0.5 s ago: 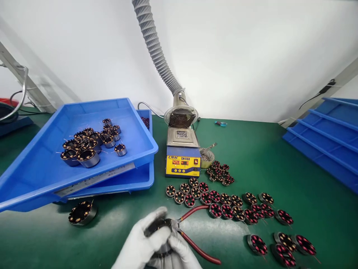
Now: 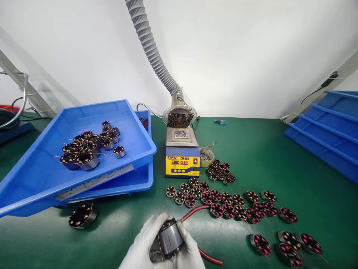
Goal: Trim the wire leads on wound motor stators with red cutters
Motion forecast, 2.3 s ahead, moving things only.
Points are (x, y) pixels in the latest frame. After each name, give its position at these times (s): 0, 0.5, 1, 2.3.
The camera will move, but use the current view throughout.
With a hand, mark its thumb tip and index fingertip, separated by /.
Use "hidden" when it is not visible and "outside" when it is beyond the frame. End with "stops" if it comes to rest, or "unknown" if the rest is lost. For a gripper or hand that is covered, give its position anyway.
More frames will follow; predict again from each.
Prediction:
large wound motor stator: (169, 238) (166, 246) (159, 250) (154, 248)
left hand: (166, 243)/(160, 215) (150, 209)/(150, 200) (157, 226)/(159, 213) (146, 223)/(152, 230)
right hand: (179, 220)/(160, 221) (172, 228)/(155, 230) (149, 257)/(153, 239) (145, 256)/(158, 224)

